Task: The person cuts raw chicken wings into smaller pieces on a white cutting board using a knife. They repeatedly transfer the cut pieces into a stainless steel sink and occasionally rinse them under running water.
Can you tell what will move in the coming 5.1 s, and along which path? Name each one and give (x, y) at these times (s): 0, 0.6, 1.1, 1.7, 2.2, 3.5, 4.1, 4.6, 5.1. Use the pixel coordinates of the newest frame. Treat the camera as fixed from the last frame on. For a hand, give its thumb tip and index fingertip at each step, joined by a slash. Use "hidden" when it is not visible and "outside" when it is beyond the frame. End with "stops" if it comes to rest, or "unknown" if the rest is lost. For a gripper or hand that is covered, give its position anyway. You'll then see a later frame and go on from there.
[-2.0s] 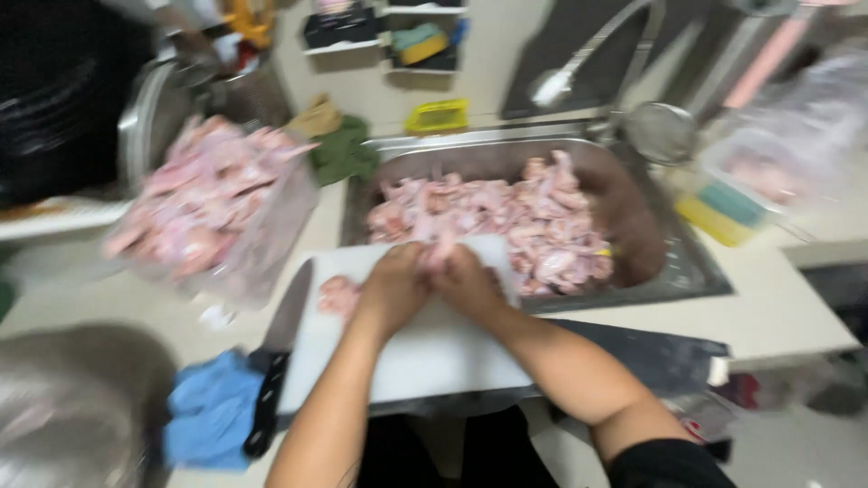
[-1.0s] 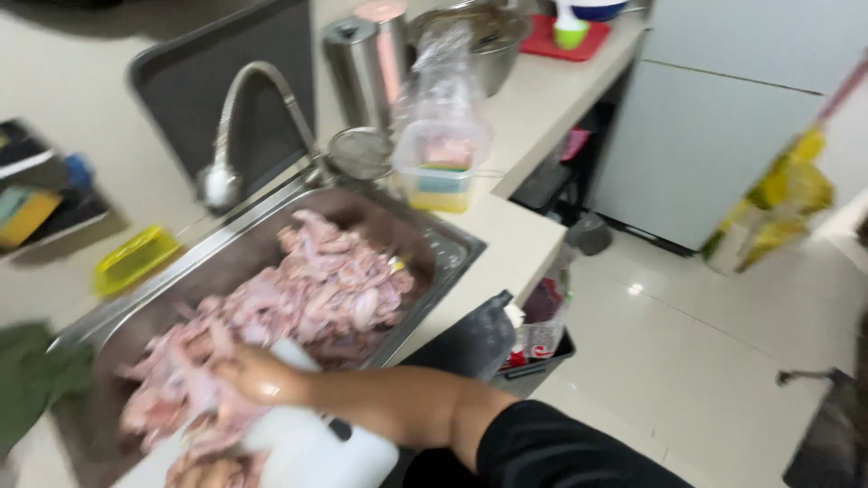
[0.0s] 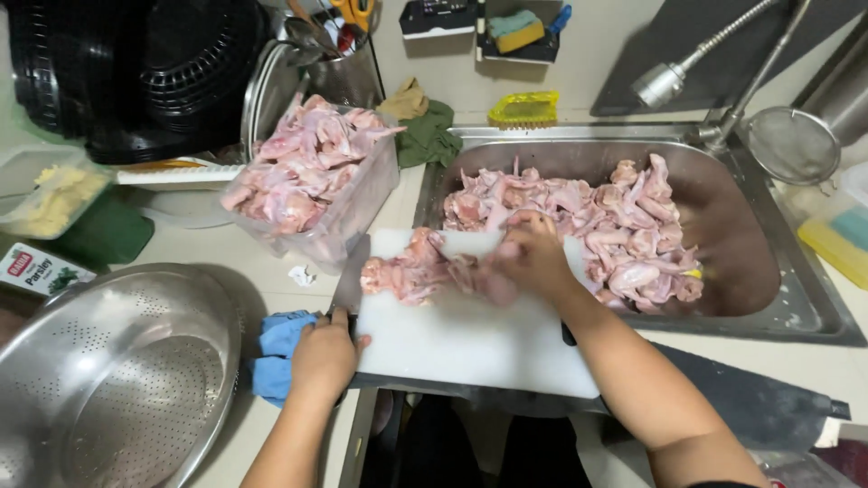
chef's knife with black handle: (345, 296) (352, 283) (464, 257) (439, 309) (471, 276) (423, 341) (412, 348) (407, 349) (440, 278)
raw chicken wing: (486, 275) (477, 286) (484, 291) (484, 283) (499, 290) (506, 273) hidden hidden hidden
raw chicken wing: (425, 255) (425, 255) (425, 255) (425, 255) (425, 255) (425, 255) (413, 272) (442, 254) (469, 288)
left hand: (363, 337)/(341, 315) (347, 326)/(347, 297) (454, 289)/(446, 289) (422, 326)/(420, 323) (471, 306)/(469, 301) (395, 376)/(390, 369) (387, 376)/(380, 369) (380, 380)/(375, 349) (421, 319)/(414, 319)
right hand: (492, 257)/(506, 251) (491, 298)/(489, 272) (500, 298)/(491, 271) (491, 293)/(492, 268) (509, 300)/(520, 279) (486, 325)/(490, 330) (396, 242)/(405, 242) (441, 258)/(447, 243) (470, 309)/(479, 299)

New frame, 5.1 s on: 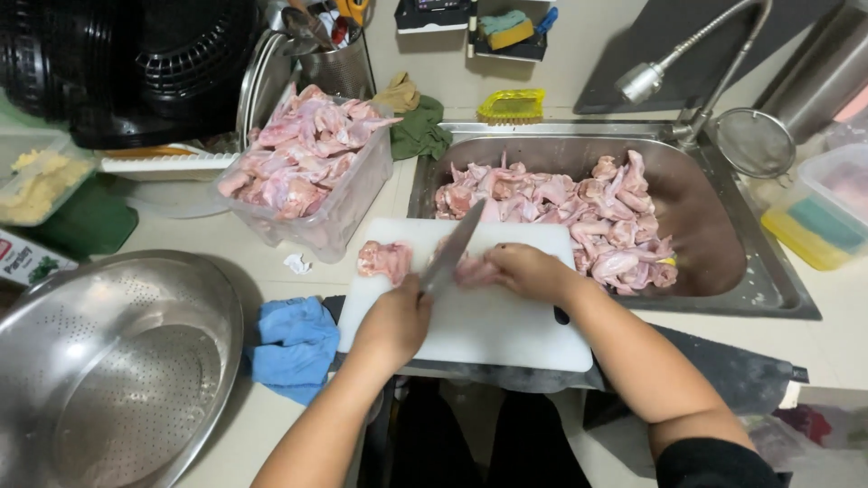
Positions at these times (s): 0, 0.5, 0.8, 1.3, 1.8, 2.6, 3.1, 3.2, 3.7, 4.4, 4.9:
chef's knife with black handle: (446, 258) (488, 253) (434, 297) (478, 259) (453, 279) (414, 332) (409, 335) (409, 336) (407, 338) (408, 343) (425, 285)
raw chicken wing: (471, 270) (476, 276) (477, 274) (488, 271) (493, 273) (490, 255) (486, 252) (487, 252) hidden hidden hidden
raw chicken wing: (387, 260) (387, 260) (387, 260) (387, 260) (387, 260) (387, 260) (387, 260) (387, 260) (387, 260) (392, 245) (478, 259)
left hand: (429, 296)/(421, 298) (448, 283)/(449, 268) (392, 316)/(396, 327) (458, 274)/(455, 279) (438, 300)/(437, 300) (388, 358)/(385, 367) (386, 359)/(371, 369) (385, 360)/(372, 370) (384, 360)/(373, 369) (388, 362)/(374, 370) (407, 316)/(398, 316)
right hand: (473, 289)/(480, 280) (495, 285)/(500, 276) (495, 281)/(498, 273) (504, 279)/(509, 265) (506, 276)/(513, 268) (509, 276)/(508, 227) (510, 264)/(535, 275) (516, 296)/(514, 303) (451, 227)/(433, 208) (413, 258)/(414, 256) (492, 265)/(497, 251)

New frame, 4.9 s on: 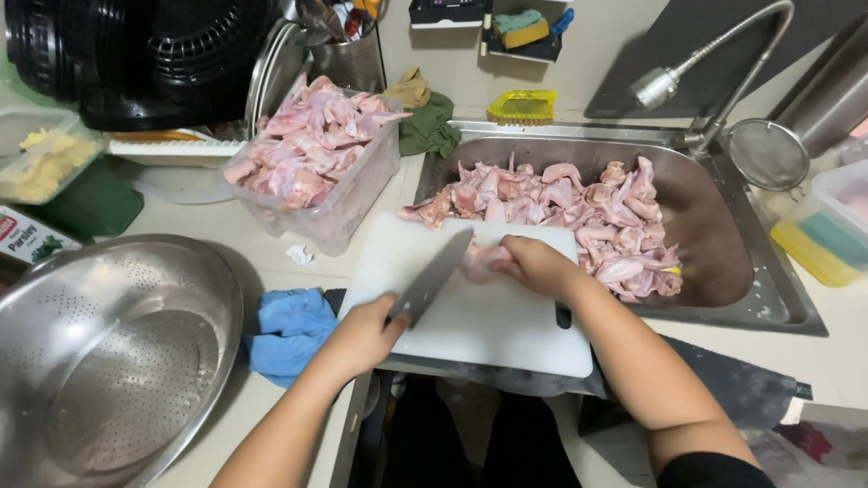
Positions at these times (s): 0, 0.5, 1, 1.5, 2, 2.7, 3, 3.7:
chef's knife with black handle: (427, 285) (497, 228) (454, 277) (475, 270) (508, 245) (452, 227) (441, 234) (446, 245)
left hand: (408, 315)/(400, 314) (468, 257)/(466, 255) (411, 295)/(414, 295) (454, 291)/(451, 288) (465, 276)/(467, 263) (429, 232)/(435, 239) (436, 242)/(427, 240) (429, 262)/(421, 241)
right hand: (495, 267)/(501, 253) (498, 282)/(503, 275) (495, 276)/(504, 278) (511, 271)/(520, 270) (502, 278)/(514, 267) (603, 214)/(606, 206) (577, 224)/(592, 207) (649, 245)/(648, 247)

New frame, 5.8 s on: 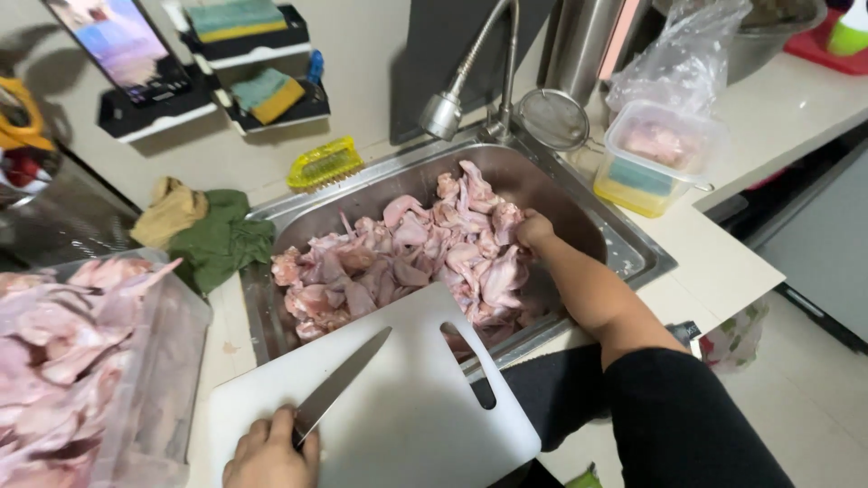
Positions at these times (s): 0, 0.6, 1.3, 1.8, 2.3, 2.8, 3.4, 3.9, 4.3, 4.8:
chef's knife with black handle: (332, 389) (265, 375) (327, 409) (277, 437) (374, 415) (359, 429) outside (353, 430) outside outside
raw chicken wing: (510, 225) (362, 340) (355, 415) (363, 435) (374, 410) (367, 431) (376, 433) (388, 422) stops
left hand: (315, 435)/(288, 404) (267, 437)/(267, 426) (314, 457)/(319, 450) outside/(266, 470) (371, 474)/(358, 446) outside outside outside/(328, 472) outside outside
right hand: (520, 235)/(513, 222) (385, 350)/(373, 342) (363, 421)/(375, 408) (381, 433)/(386, 421) (395, 432)/(408, 407) (391, 439)/(410, 424) (406, 438)/(422, 421) (417, 382)/(419, 377) (421, 333)/(421, 332) (410, 447)/(418, 417)

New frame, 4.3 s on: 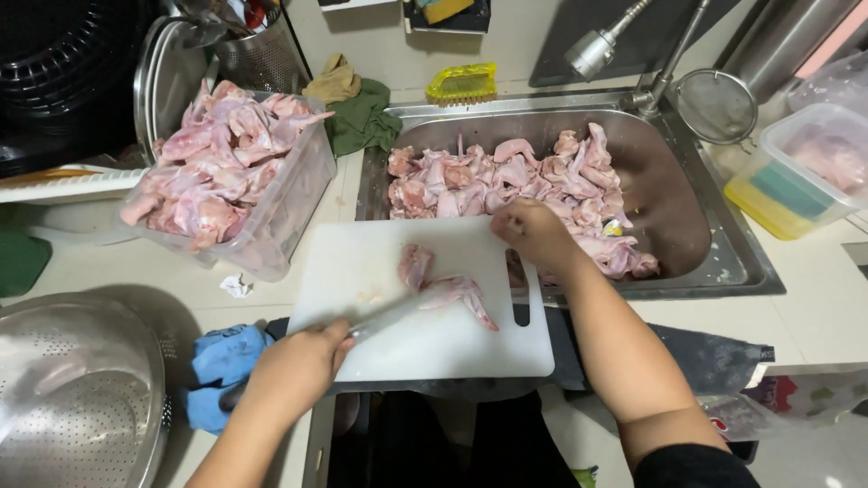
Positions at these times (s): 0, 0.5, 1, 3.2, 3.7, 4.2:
chef's knife with black handle: (382, 320) (375, 331) (414, 293) hidden hidden (333, 316)
raw chicken wing: hidden hidden hidden hidden (615, 246) (498, 216)
left hand: (349, 344)/(338, 343) (313, 386)/(341, 351) (368, 330)/(375, 323) unknown
right hand: (495, 229)/(495, 230) (450, 309)/(465, 295) (454, 309)/(466, 292) (608, 221)/(607, 218) (626, 221)/(625, 220) (504, 228)/(489, 191)

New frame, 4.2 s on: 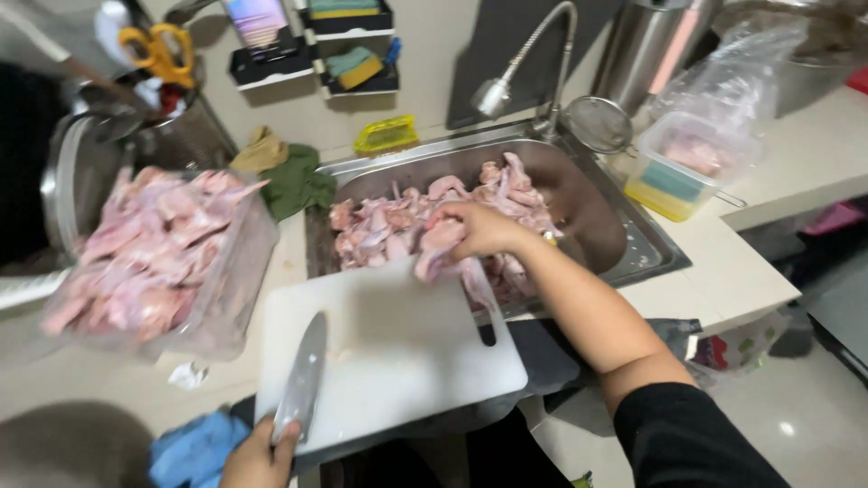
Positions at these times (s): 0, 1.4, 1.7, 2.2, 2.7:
chef's knife with black handle: (300, 386) (380, 307) (383, 308) (394, 281) (406, 264)
raw chicken wing: (445, 251) (386, 314) (389, 308) (400, 302) (409, 303)
left hand: (292, 424)/(287, 416) (355, 372)/(361, 365) (366, 353)/(367, 348) (368, 339)/(378, 326) (394, 302)/(405, 309)
right hand: (453, 261)/(431, 230) (397, 327)/(403, 309) (394, 317)/(394, 296) (413, 305)/(424, 290) (415, 309)/(423, 296)

